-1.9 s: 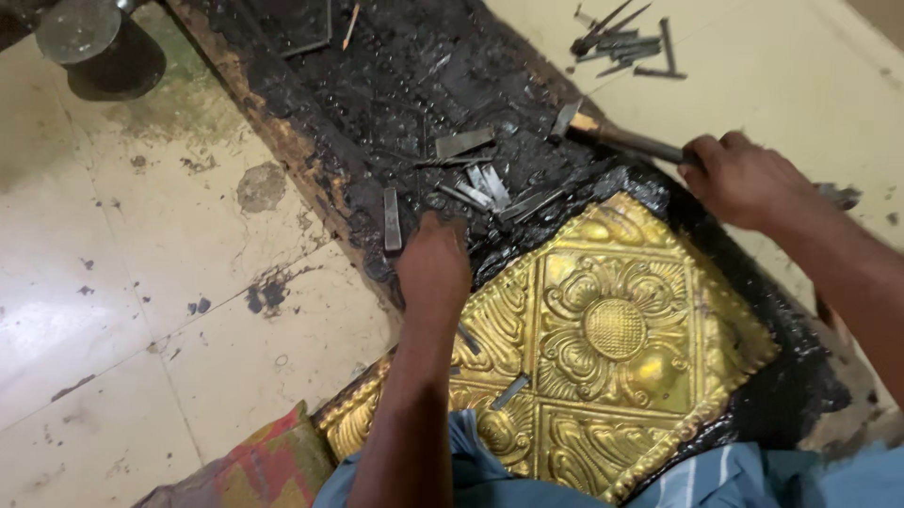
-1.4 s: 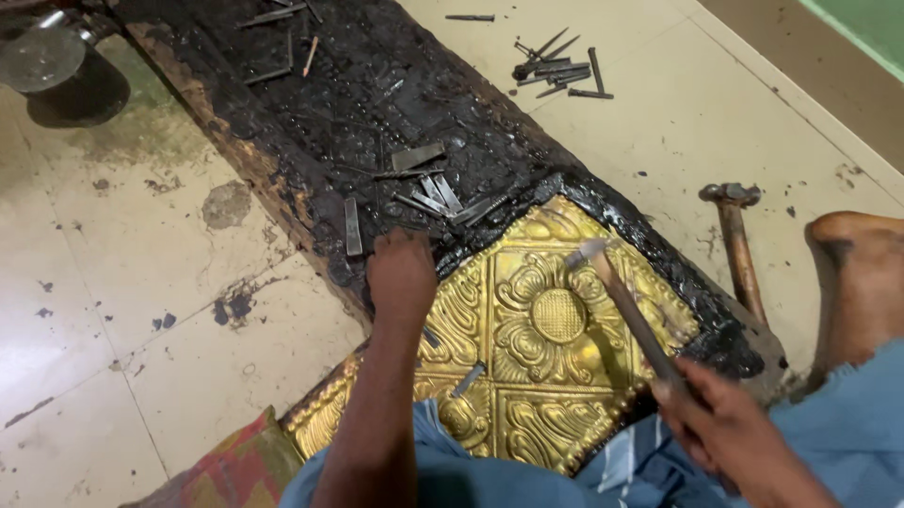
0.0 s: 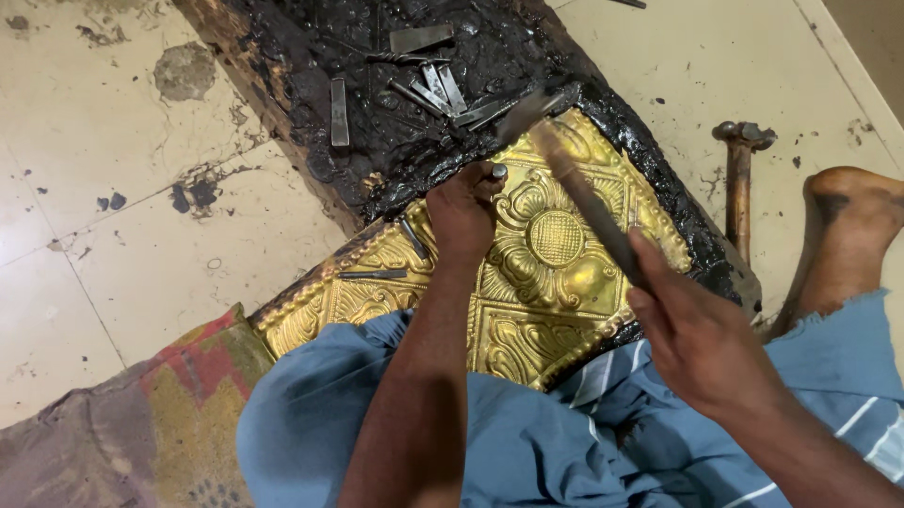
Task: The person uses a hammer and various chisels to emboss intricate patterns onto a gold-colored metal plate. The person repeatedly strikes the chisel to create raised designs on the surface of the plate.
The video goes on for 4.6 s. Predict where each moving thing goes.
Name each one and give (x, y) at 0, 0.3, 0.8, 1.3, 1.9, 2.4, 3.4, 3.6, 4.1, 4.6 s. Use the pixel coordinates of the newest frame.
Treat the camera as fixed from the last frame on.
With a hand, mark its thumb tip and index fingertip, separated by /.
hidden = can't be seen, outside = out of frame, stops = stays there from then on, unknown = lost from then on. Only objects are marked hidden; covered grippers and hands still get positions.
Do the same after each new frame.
cross-peen hammer with dark wooden handle: (593, 209) (707, 140) (780, 151) (844, 241) (584, 215) (643, 200) (612, 231) (600, 231) (855, 350) (682, 266)
small steel chisel punch: (496, 176) (498, 172) (497, 178) (499, 181) (503, 180) (506, 176) (515, 185) (512, 178) (470, 145) (493, 156)
left hand: (480, 180)/(490, 165) (490, 178)/(497, 166) (487, 180)/(497, 171) (483, 180)/(501, 175) (494, 179)/(506, 169) (495, 182)/(504, 173) (497, 178)/(513, 170) (501, 174)/(513, 161) (480, 156)/(478, 133) (507, 168)/(501, 149)
right hand: (628, 295)/(632, 229) (731, 283)/(741, 245) (758, 301)/(773, 260) (746, 321)/(779, 267) (634, 299)/(636, 266) (655, 307)/(675, 271) (634, 310)/(649, 271) (636, 321)/(650, 282) (744, 336)/(745, 320) (672, 343)/(679, 307)

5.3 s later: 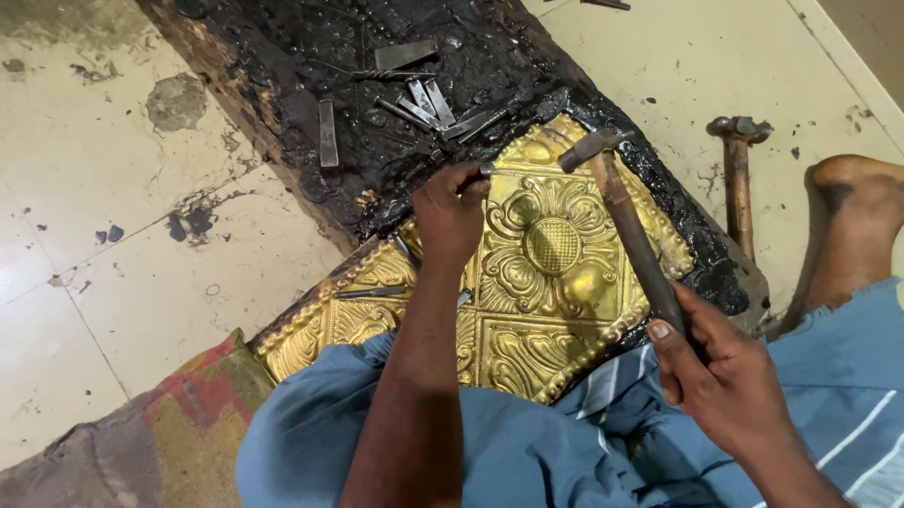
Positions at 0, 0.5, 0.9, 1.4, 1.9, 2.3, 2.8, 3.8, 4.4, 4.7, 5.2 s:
cross-peen hammer with dark wooden handle: (634, 240) (840, 165) (658, 198) (591, 237) (592, 224) (595, 224) (632, 223) (683, 239) (677, 229) (659, 215) (603, 220)
small steel chisel punch: (483, 174) (483, 178) (485, 177) (486, 177) (491, 181) (497, 182) (505, 187) (505, 186) (473, 168) (490, 175) (485, 183)
left hand: (486, 177)/(481, 164) (471, 183)/(483, 169) (470, 183)/(479, 165) (474, 182)/(486, 169) (478, 187)/(493, 167) (482, 183)/(501, 169) (484, 183)/(502, 173) (494, 192)/(505, 182) (473, 175)/(476, 163) (482, 183)/(484, 171) (476, 180)/(484, 167)
right hand: (655, 333)/(659, 287) (761, 294)/(780, 227) (669, 294)/(683, 227) (638, 301)/(624, 282) (637, 305)/(637, 254) (636, 315)/(644, 260) (653, 316)/(671, 269) (645, 329)/(663, 284) (652, 328)/(689, 271) (669, 312)/(693, 255) (640, 300)/(646, 249)

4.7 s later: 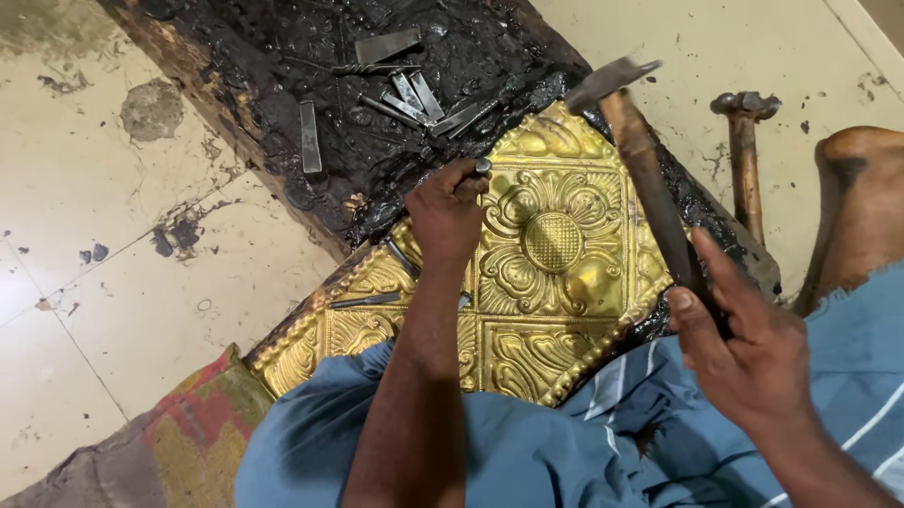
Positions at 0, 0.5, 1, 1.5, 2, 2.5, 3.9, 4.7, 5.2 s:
cross-peen hammer with dark wooden handle: (657, 200) (596, 212) (634, 205) (590, 232) (838, 290) (756, 238) (764, 167) (645, 207) (743, 195)
small steel chisel punch: (480, 169) (475, 179) (491, 175) (493, 175) (480, 160) (489, 143) (508, 154) stops
left hand: (473, 179)/(474, 166) (467, 176)/(473, 162) (477, 185)/(487, 172) (483, 177)/(492, 162) (490, 174)/(485, 152) (500, 155)/(490, 133) (502, 159)/(510, 144) (506, 163)/(513, 150) (500, 171)/(510, 154)
right hand: (673, 302)/(694, 240) (640, 292)/(642, 240) (653, 302)/(672, 258) (636, 318)/(649, 270) (750, 283)/(728, 287) (716, 314)/(719, 284) (742, 291)/(780, 224) (681, 284)/(702, 228) (701, 280)/(729, 220)

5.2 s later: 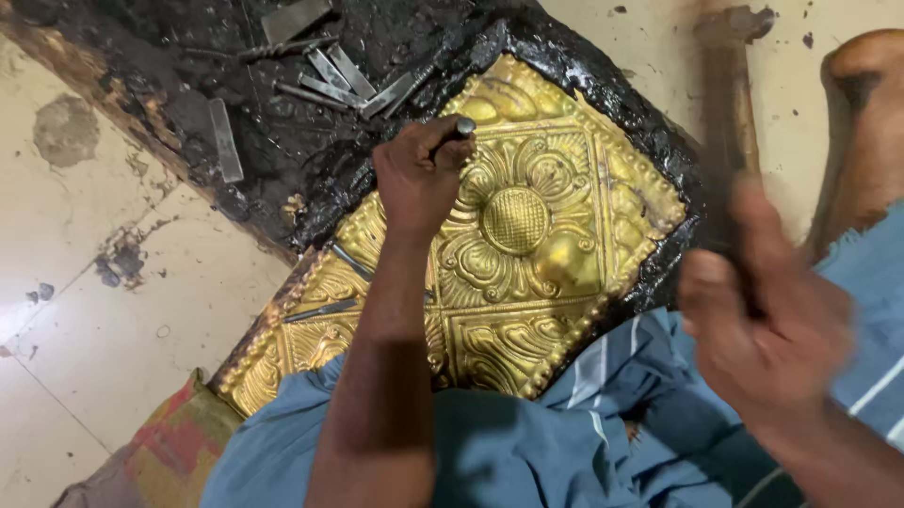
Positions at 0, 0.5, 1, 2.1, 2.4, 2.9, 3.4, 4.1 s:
cross-peen hammer with dark wooden handle: (720, 148) (564, 197) (646, 175) (779, 103) (564, 182) (598, 170) (643, 164) (589, 191)
small steel chisel punch: (462, 131) (464, 142) (456, 123) (459, 125) (456, 130) (461, 137) (443, 112) (461, 130)
left hand: (450, 146)/(458, 125) (461, 146)/(468, 124) (458, 129)/(455, 112) (450, 132)/(454, 115) (456, 131)/(455, 116) (453, 135)/(456, 122) (439, 137)/(443, 116) (442, 141)/(458, 122)
right hand: (678, 254)/(706, 181) (615, 287)/(614, 229) (655, 279)/(677, 204) (701, 251)/(739, 171) (613, 267)/(617, 210) (637, 261)/(647, 204) (647, 272)/(682, 202) (623, 270)/(628, 226)

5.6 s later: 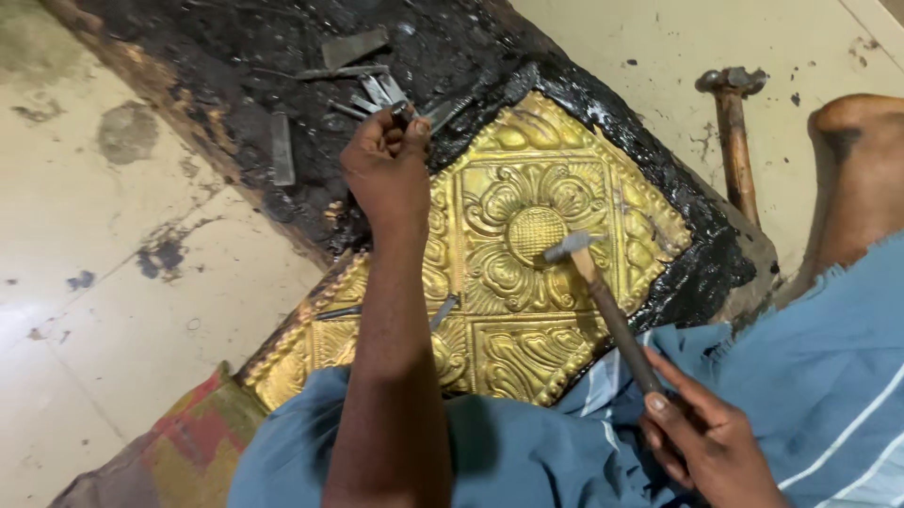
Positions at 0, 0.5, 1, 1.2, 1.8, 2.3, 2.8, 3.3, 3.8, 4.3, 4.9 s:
cross-peen hammer with dark wooden handle: (617, 326) (618, 328) (627, 318) (652, 267) (568, 198) (577, 204) (580, 209) (643, 198) (692, 210) (706, 186) (712, 242)
small steel chisel punch: (401, 114) (323, 161) (465, 165) (471, 163) (473, 162) (471, 165) (474, 168) (485, 168) (470, 164) (487, 166) (494, 165)
left hand: (422, 121)/(411, 111) (334, 168)/(330, 144) (468, 169)/(469, 144) (467, 172)/(472, 150) (457, 169)/(470, 160) (459, 172)/(475, 159) (461, 172)/(475, 154) (466, 174)/(481, 156) (467, 163)/(467, 141) (469, 170)/(483, 155) (474, 180)/(491, 157)
right hand: (655, 404)/(652, 360) (648, 402)/(643, 361) (656, 396)/(649, 380) (678, 372)/(677, 320) (622, 277)/(628, 214) (634, 283)/(633, 242) (635, 295)/(641, 262) (665, 295)/(673, 287) (678, 318)/(700, 263) (694, 324)/(720, 256) (624, 306)/(635, 244)

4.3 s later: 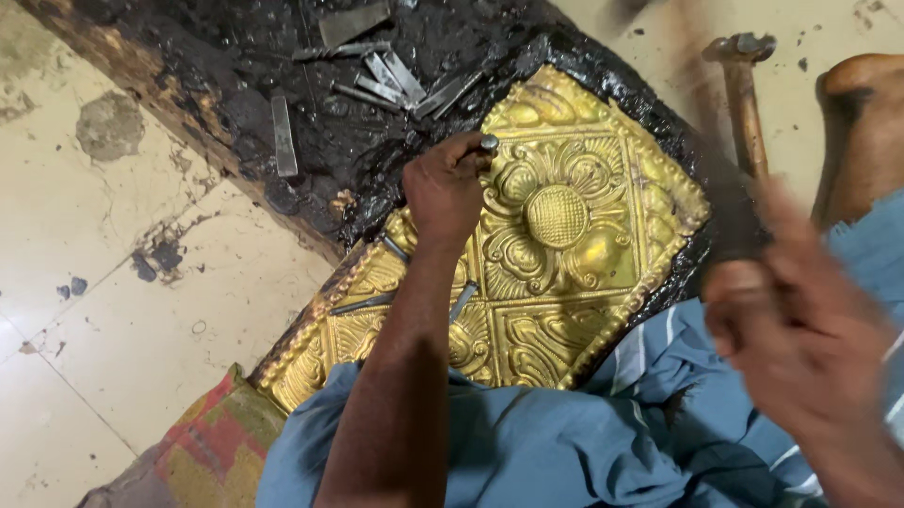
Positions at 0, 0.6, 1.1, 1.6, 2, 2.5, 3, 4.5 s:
cross-peen hammer with dark wooden handle: (718, 155) (724, 213) (600, 193) (748, 164) (629, 213) (685, 245) (663, 204) (628, 178)
small steel chisel punch: (486, 147) (493, 146) (495, 153) (505, 148) (504, 160) (450, 117) (482, 122) (493, 136)
left hand: (467, 151)/(482, 135) (473, 161)/(490, 137) (483, 152)/(494, 136) (491, 163)/(497, 148) (493, 155)/(500, 141) (455, 130)/(451, 110) (489, 126)/(495, 105) (477, 133)/(490, 76)
right hand: (709, 295)/(732, 227) (636, 281)/(644, 219) (648, 286)/(648, 237) (705, 285)/(727, 229) (650, 290)/(656, 243) (695, 335)/(706, 288) (682, 309)/(696, 246) (675, 277)/(682, 234)

